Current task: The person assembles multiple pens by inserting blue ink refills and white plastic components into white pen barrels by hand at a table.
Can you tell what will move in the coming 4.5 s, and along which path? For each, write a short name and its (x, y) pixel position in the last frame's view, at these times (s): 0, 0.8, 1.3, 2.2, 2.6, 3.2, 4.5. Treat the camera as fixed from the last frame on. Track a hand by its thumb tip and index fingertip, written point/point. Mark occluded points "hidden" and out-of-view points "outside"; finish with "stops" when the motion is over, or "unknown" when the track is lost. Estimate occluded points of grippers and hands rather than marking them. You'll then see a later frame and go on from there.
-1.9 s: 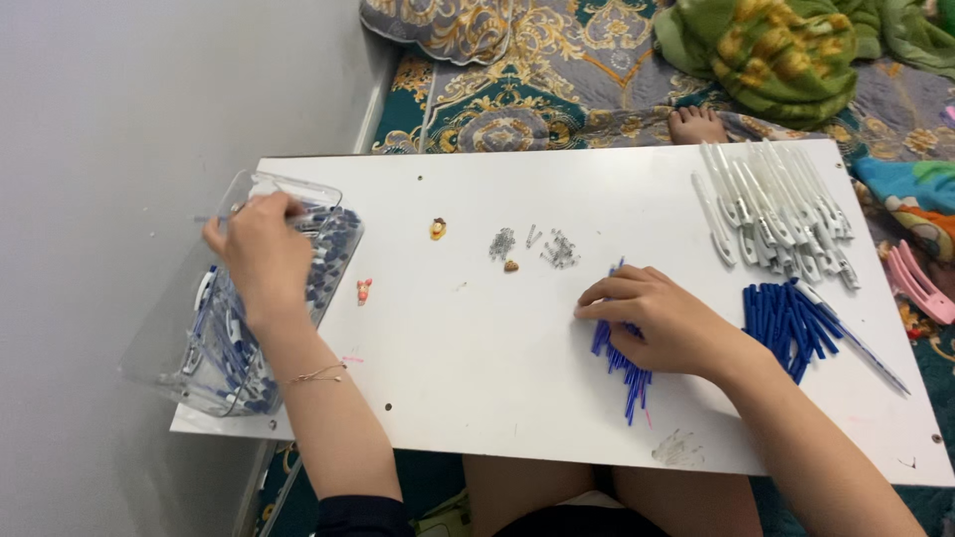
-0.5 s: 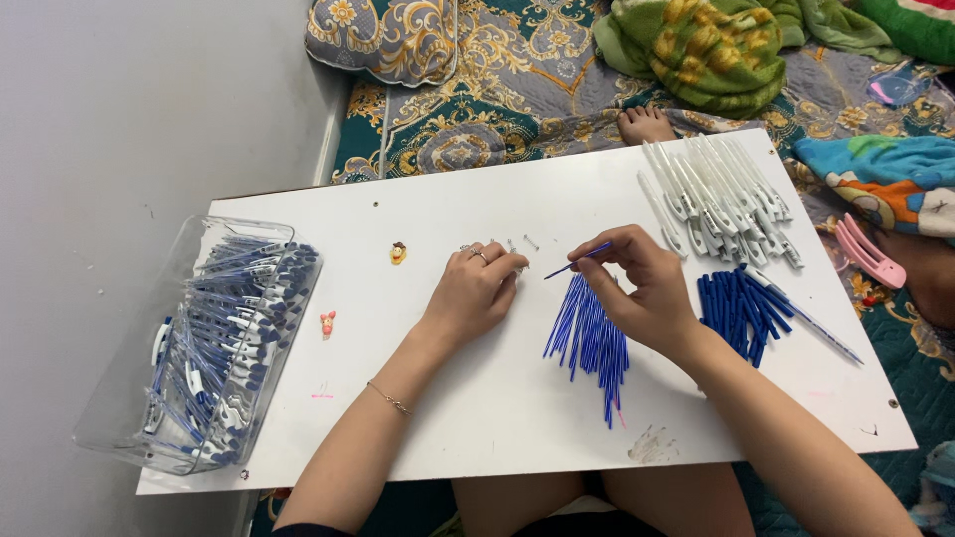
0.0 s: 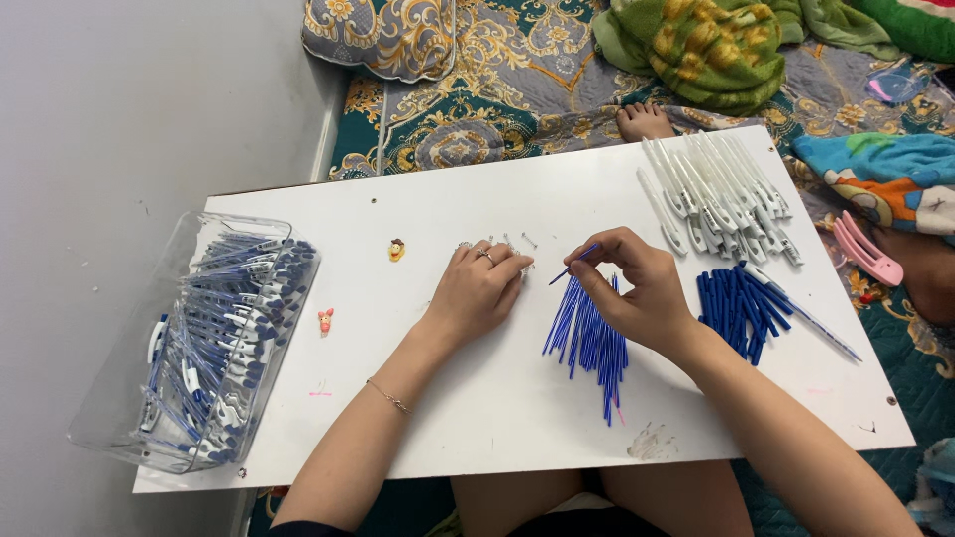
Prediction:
blue ink refill: (575, 264) (599, 240) (589, 251) (538, 230) (504, 229) (486, 237) hidden
white and clear pen barrel: (660, 212) (660, 212) (660, 212) (638, 232) (632, 238) (593, 300) (528, 279)
left hand: (516, 274)/(528, 264) (530, 271)/(540, 270) (535, 276)/(546, 274) (536, 267)/(546, 263) (523, 260)/(527, 250) (517, 255)/(518, 250) (543, 286)/(552, 263)
right hand: (576, 267)/(580, 256) (611, 240)/(620, 231) (594, 251)/(603, 242) (629, 223)/(643, 201) (647, 245)/(655, 237) (568, 293)/(579, 289) (647, 263)/(644, 256)

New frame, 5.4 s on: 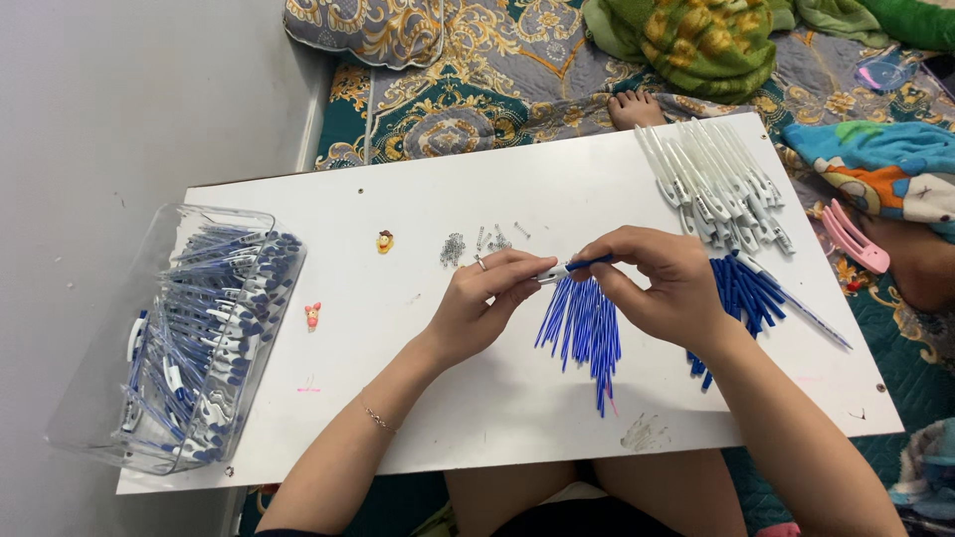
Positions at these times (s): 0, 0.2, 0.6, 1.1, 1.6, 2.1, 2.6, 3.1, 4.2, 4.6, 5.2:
white and clear pen barrel: (537, 279) (537, 279) (536, 276) (291, 203) (232, 255) hidden hidden hidden hidden hidden hidden
dark blue pen plunger: (591, 261) (584, 266) (564, 268) (371, 191) hidden hidden hidden hidden hidden hidden hidden
blue ink refill: hidden hidden hidden hidden hidden hidden (589, 238) (576, 246) (492, 225) (486, 223) (489, 205)
white and clear pen barrel: hidden hidden hidden hidden hidden hidden hidden hidden (682, 190) (577, 327) (530, 286)
left hand: (535, 279)/(555, 263) (534, 279)/(555, 262) (528, 279)/(551, 259) (323, 219)/(353, 186) (207, 275)/(234, 251) (489, 267)/(491, 254) (507, 262)/(508, 262) (525, 267)/(528, 270) (515, 256)/(522, 250) (506, 250)/(514, 242) (520, 262)/(535, 233)
right hand: (593, 263)/(581, 258) (592, 263)/(577, 259) (573, 270)/(548, 249) (574, 282)/(553, 268) (562, 320)/(548, 315) (559, 315)/(551, 314) (580, 250)/(581, 232) (573, 257)/(571, 246) (657, 185)/(678, 160) (552, 306)/(543, 315) (537, 293)/(522, 294)

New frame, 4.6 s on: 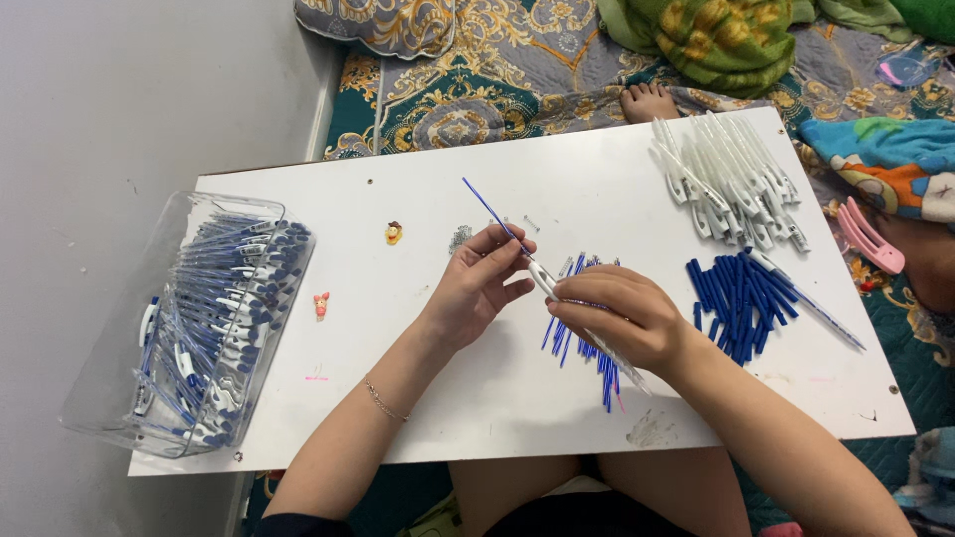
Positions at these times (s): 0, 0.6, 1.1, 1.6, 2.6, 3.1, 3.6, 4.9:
white and clear pen barrel: (586, 324) (540, 282) (524, 274) (538, 283) (537, 281) (531, 282) (398, 224) hidden
dark blue pen plunger: hidden hidden hidden (612, 266) (565, 280) (567, 280) (481, 224) hidden
left hand: (515, 245)/(524, 237) (530, 257)/(546, 228) (521, 263)/(525, 242) (553, 285)/(556, 274) (555, 285)/(556, 259) (550, 282)/(547, 253) (467, 216)/(475, 209) (499, 247)/(505, 244)
right hand: (561, 303)/(552, 311) (547, 289)/(532, 289) (697, 317)/(722, 312) (618, 278)/(609, 270) (573, 279)/(563, 276) (573, 276)/(567, 276) (565, 279)/(554, 258) (570, 271)/(562, 269)

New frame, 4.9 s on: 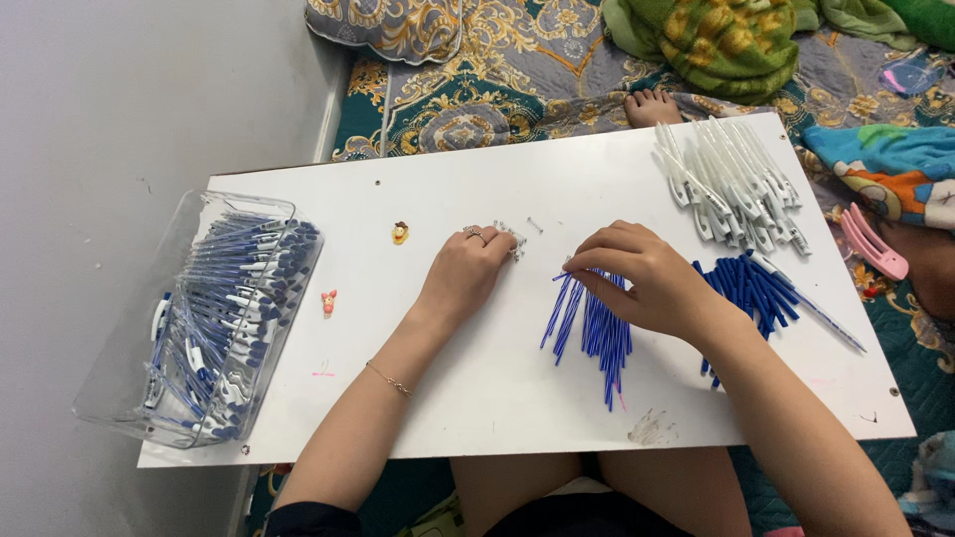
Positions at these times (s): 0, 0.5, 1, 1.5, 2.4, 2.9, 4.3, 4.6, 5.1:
blue ink refill: (575, 270) (599, 233) (584, 232) (564, 241) (497, 216) (499, 210) hidden hidden hidden
white and clear pen barrel: hidden hidden hidden hidden (598, 311) (555, 305) (536, 263) (541, 280) (544, 276)
dark blue pen plunger: hidden hidden hidden hidden hidden hidden (676, 257) (626, 252) (599, 256)
left hand: (503, 248)/(509, 246) (509, 249)/(524, 243) (528, 248)/(533, 244) (543, 267)/(556, 260) (517, 241)/(524, 233) (522, 245)/(536, 236) (545, 275)/(554, 248) (558, 285)/(576, 257) (554, 281)/(573, 254)
right hand: (573, 271)/(565, 269) (605, 236)/(611, 227) (596, 234)/(603, 227) (640, 217)/(654, 180) (570, 287)/(568, 287) (557, 297)/(548, 300) (683, 267)/(675, 259) (635, 248)/(634, 233) (609, 252)/(598, 245)

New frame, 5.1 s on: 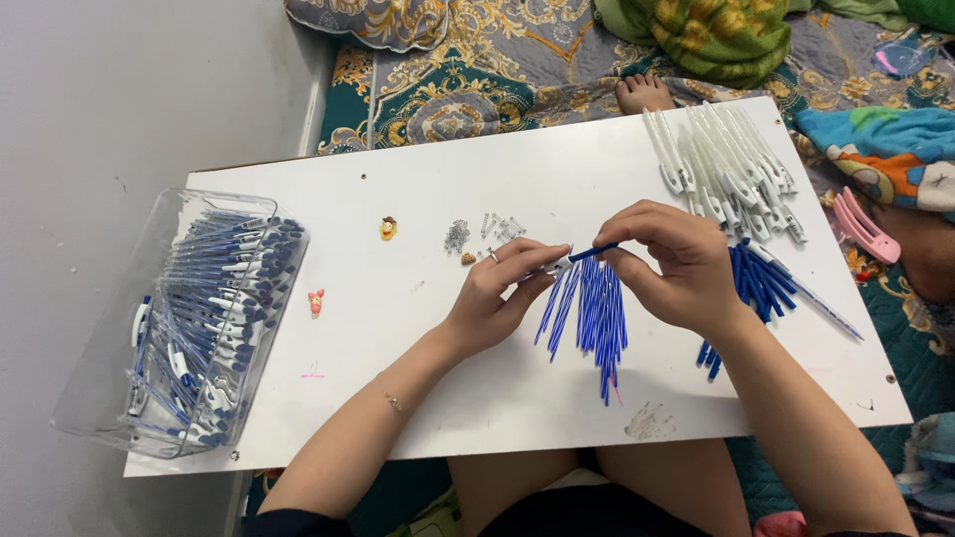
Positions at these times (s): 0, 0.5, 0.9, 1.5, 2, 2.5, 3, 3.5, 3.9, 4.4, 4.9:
white and clear pen barrel: (537, 272) (542, 261) (542, 258) (543, 253) (547, 255) (539, 258) (541, 262) (369, 202) (229, 240) hidden hidden
dark blue pen plunger: (594, 251) (580, 249) (587, 242) (580, 239) (574, 245) (568, 254) (573, 256) (443, 181) hidden hidden hidden
small metal spring: hidden hidden hidden hidden hidden hidden hidden (473, 299) (473, 299) (506, 297) (534, 300)
left hand: (548, 276)/(567, 248) (543, 263)/(562, 241) (544, 262)/(560, 239) (541, 256)/(559, 233) (540, 257)/(563, 235) (545, 261)/(532, 228) (548, 263)/(526, 260) (392, 201)/(409, 179) (222, 280)/(246, 250) (499, 313)/(502, 281) (531, 305)/(531, 299)
right hand: (604, 246)/(593, 240) (593, 246)/(581, 242) (603, 237)/(594, 234) (599, 232)/(585, 231) (603, 237)/(582, 243) (587, 255)/(564, 251) (583, 256)/(568, 247) (561, 270)/(545, 241) (522, 316)/(505, 312) (520, 307)/(511, 302) (562, 293)/(547, 287)

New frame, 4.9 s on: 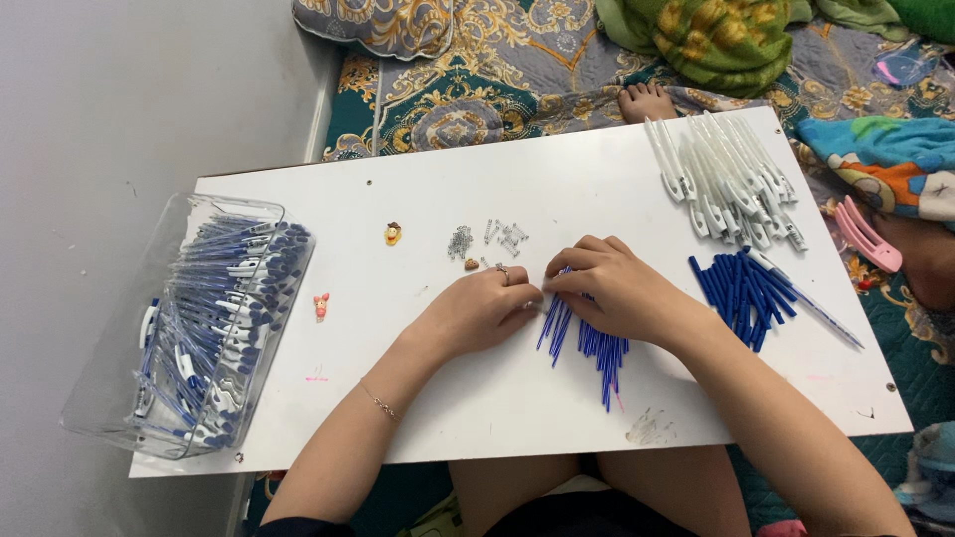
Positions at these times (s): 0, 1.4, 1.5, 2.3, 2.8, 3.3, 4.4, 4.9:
small metal spring: (534, 306) (533, 263) (528, 258) (526, 258) hidden hidden hidden hidden
blue ink refill: (548, 318) (545, 218) (533, 216) (484, 228) (491, 252) (446, 220) hidden hidden
white and clear pen barrel: hidden hidden hidden (632, 236) (563, 279) (524, 280) (536, 285) (538, 282)
dark blue pen plunger: hidden hidden hidden hidden hidden hidden (632, 254) (597, 265)
left hand: (532, 311)/(531, 305) (530, 265)/(531, 256) (527, 261)/(532, 238) (520, 253)/(522, 246) (535, 267)/(535, 259) (489, 259)/(498, 246) (545, 293)/(552, 276) (542, 286)/(556, 269)
right hand: (563, 299)/(548, 293) (637, 204)/(644, 179) (665, 190)/(678, 162) (607, 232)/(618, 224) (542, 280)/(540, 266) (622, 259)/(647, 276) (638, 257)/(643, 237) (604, 267)/(593, 260)

